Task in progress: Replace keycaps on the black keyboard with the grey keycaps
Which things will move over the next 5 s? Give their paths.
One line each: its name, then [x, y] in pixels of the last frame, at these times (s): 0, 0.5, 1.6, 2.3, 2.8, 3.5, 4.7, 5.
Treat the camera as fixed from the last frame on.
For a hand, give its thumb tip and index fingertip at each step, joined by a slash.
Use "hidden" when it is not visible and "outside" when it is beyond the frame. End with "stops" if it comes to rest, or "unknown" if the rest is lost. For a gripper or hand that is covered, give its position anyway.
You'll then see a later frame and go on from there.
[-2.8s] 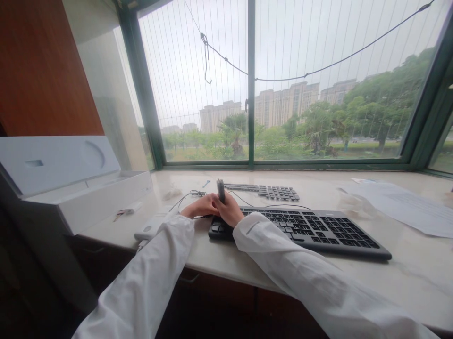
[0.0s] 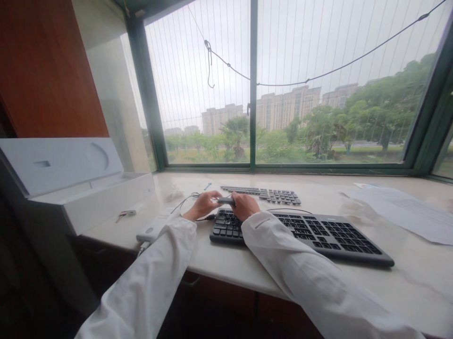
dark grey keycap puller tool: [226, 201] [223, 203] [224, 203] [224, 208] stops
small dark keycap: hidden hidden hidden [212, 197] [211, 196] [221, 190] hidden hidden
left hand: [224, 203]/[223, 201] [219, 203]/[225, 201] [221, 201]/[226, 200] [219, 198]/[218, 196] [217, 197]/[217, 195] [224, 192]/[225, 191] [226, 189]/[226, 190] [227, 187]/[225, 187]
right hand: [233, 201]/[233, 201] [233, 203]/[230, 201] [233, 201]/[231, 200] [232, 211]/[232, 207] stops

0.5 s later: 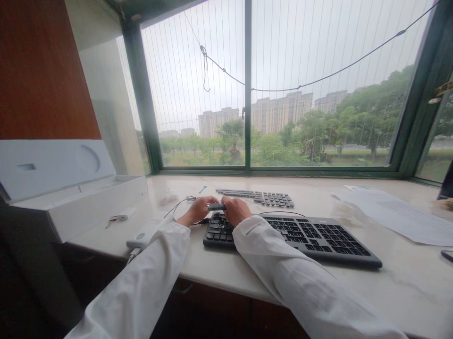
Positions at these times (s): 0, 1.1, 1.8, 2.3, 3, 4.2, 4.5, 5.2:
dark grey keycap puller tool: [217, 207] [218, 207] [218, 212] [218, 213] [216, 213] [216, 213] [217, 213] [225, 194]
small dark keycap: hidden hidden [206, 201] [205, 200] [216, 194] hidden hidden hidden
left hand: [213, 207]/[219, 205] [215, 205]/[220, 203] [213, 202]/[212, 200] [211, 201]/[211, 199] [219, 195]/[219, 195] [221, 193]/[220, 193] [221, 190]/[219, 191] [206, 218]/[214, 214]
right hand: [227, 207]/[224, 205] [228, 205]/[225, 204] [226, 215]/[226, 211] [227, 216]/[226, 213] [225, 216]/[224, 211] [226, 217]/[224, 212] [227, 216]/[225, 212] [222, 196]/[220, 202]

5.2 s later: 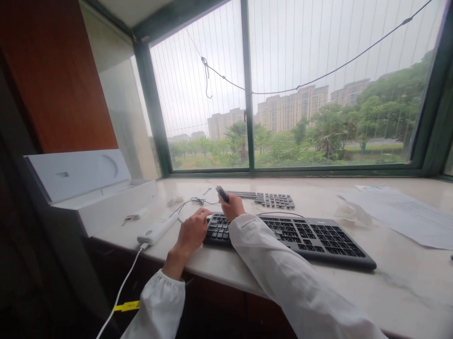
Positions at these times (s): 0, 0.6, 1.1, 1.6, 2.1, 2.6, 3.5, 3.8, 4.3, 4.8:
dark grey keycap puller tool: [224, 195] [225, 194] [222, 195] [221, 192] [222, 192] [226, 191] [207, 200] [207, 201] [205, 203] [219, 196]
small dark keycap: hidden hidden hidden hidden hidden hidden hidden hidden [204, 221] [205, 208]
left hand: [206, 218]/[214, 214] [208, 225]/[215, 222] [208, 226]/[214, 222] [208, 226]/[215, 222] [208, 226]/[215, 222] [207, 226]/[215, 221] [211, 221]/[217, 218] [212, 222]/[216, 219] [208, 220]/[213, 220] [205, 213]/[207, 206]
right hand: [221, 197]/[220, 202] [213, 192]/[215, 202] [210, 195]/[213, 204] [208, 194]/[211, 202] [209, 193]/[212, 202] [213, 193]/[216, 201] [201, 202]/[202, 209] [200, 204]/[201, 208] [199, 204]/[200, 208] [214, 199]/[216, 205]

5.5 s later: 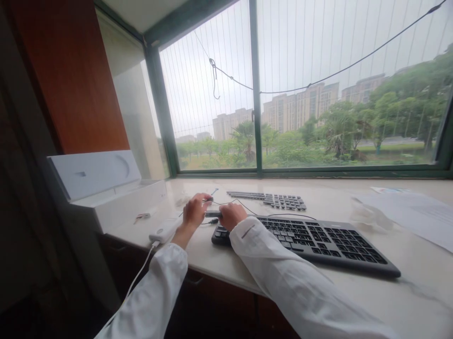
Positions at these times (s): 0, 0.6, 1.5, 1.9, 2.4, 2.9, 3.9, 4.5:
dark grey keycap puller tool: [214, 214] [220, 218] [220, 218] [220, 218] [224, 210] [246, 185] [315, 200] [318, 187]
small dark keycap: [209, 202] [226, 193] [228, 195] [228, 197] hidden hidden hidden hidden
left hand: [210, 202]/[211, 198] [228, 196]/[228, 192] [224, 196]/[229, 196] [223, 199]/[231, 197] [223, 194]/[231, 191] [227, 194]/[232, 194] [243, 194]/[245, 196] [282, 221]/[282, 221]
right hand: [221, 216]/[223, 215] [228, 219]/[228, 216] [228, 220]/[228, 218] [228, 220]/[229, 218] [231, 213]/[233, 213] [241, 187]/[244, 196] [306, 194]/[313, 202] [299, 188]/[310, 201]

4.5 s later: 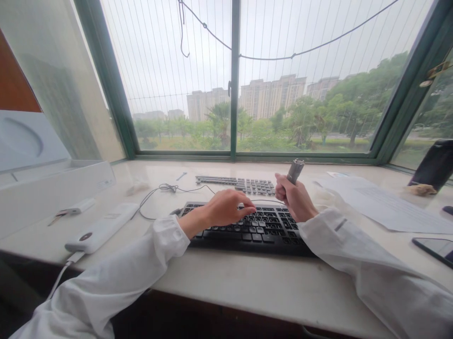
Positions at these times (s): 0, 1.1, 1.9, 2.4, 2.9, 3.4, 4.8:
dark grey keycap puller tool: [294, 172] [284, 187] [274, 189] [273, 186] [278, 185] [272, 187] [274, 187]
left hand: [254, 211]/[253, 210] [263, 224]/[266, 224] [262, 223]/[266, 226] [262, 223]/[265, 225] [262, 224]/[264, 223] [263, 223]/[266, 224] [265, 225]/[262, 221]
right hand: [274, 174]/[284, 187] [264, 187]/[274, 201] [257, 188]/[263, 205] [258, 186]/[263, 201] [261, 185]/[267, 199] [256, 187]/[262, 203] [258, 187]/[265, 203]

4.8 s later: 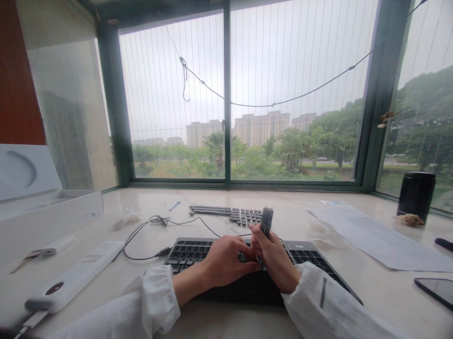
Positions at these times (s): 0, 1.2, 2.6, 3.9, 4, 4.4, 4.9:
dark grey keycap puller tool: [266, 222] [270, 221] [272, 221] [268, 227] [267, 227] [283, 218] [271, 219]
right hand: [250, 223]/[258, 240] [252, 222]/[263, 238] [253, 224]/[265, 239] [250, 229]/[261, 247] [249, 231]/[259, 250] [261, 219]/[269, 239] [254, 224]/[266, 238]

